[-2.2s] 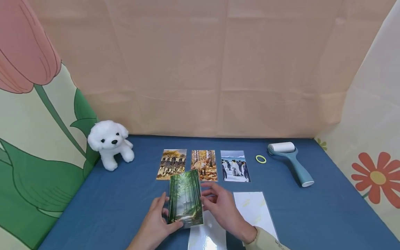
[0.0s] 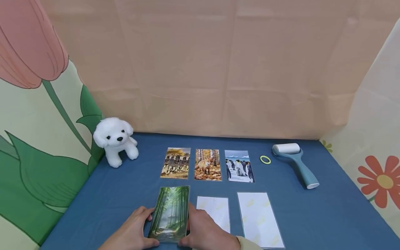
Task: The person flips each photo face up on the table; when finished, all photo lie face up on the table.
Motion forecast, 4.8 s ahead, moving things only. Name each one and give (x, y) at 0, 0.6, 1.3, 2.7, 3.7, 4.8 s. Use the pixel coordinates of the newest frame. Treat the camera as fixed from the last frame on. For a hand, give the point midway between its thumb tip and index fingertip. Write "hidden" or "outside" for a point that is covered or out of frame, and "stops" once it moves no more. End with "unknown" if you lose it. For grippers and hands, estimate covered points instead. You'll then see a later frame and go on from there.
sunset car photo: (215, 212) (215, 212) (215, 212) (215, 212) (219, 220) (250, 218)
left hand: (155, 224) (153, 228) (151, 229) (191, 225) (196, 217) (231, 235)
right hand: (175, 226) (176, 233) (176, 229) (225, 232) (222, 235) (237, 208)

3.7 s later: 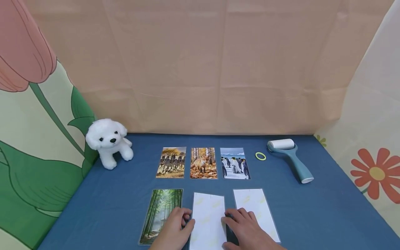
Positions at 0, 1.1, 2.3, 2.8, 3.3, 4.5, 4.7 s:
sunset car photo: (208, 221) (235, 217) (227, 208) (217, 209) (211, 212) (207, 215) (207, 215)
left hand: (192, 216) (228, 232) (212, 218) (202, 220) (197, 224) (193, 230) (193, 231)
right hand: (218, 233) (233, 205) (239, 206) (227, 219) (221, 223) (216, 228) (216, 228)

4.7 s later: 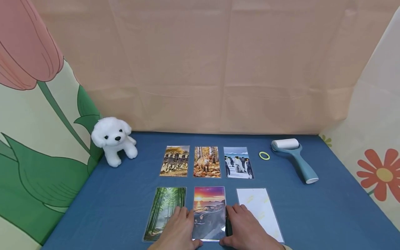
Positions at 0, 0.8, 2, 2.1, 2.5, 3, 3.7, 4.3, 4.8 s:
raccoon photo: (260, 210) (260, 210) (260, 210) (260, 210) (260, 210) (267, 215) (285, 210) (293, 208) (290, 203)
left hand: (196, 229) (201, 215) (238, 218) (239, 218) (242, 217) (247, 211) (277, 208) (280, 221) (274, 215)
right hand: (219, 226) (225, 215) (268, 222) (268, 223) (267, 224) (266, 220) (279, 199) (285, 196) (287, 192)

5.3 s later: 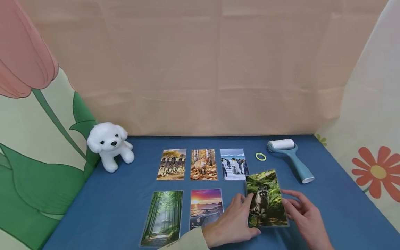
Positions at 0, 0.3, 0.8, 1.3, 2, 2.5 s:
raccoon photo: (266, 199) (261, 198) (254, 200) (250, 209) (247, 210) (246, 211)
left hand: (256, 210) (245, 207) (240, 208) (238, 219) (235, 223) (235, 230)
right hand: (280, 193) (275, 196) (263, 209) (260, 220) (256, 220) (256, 223)

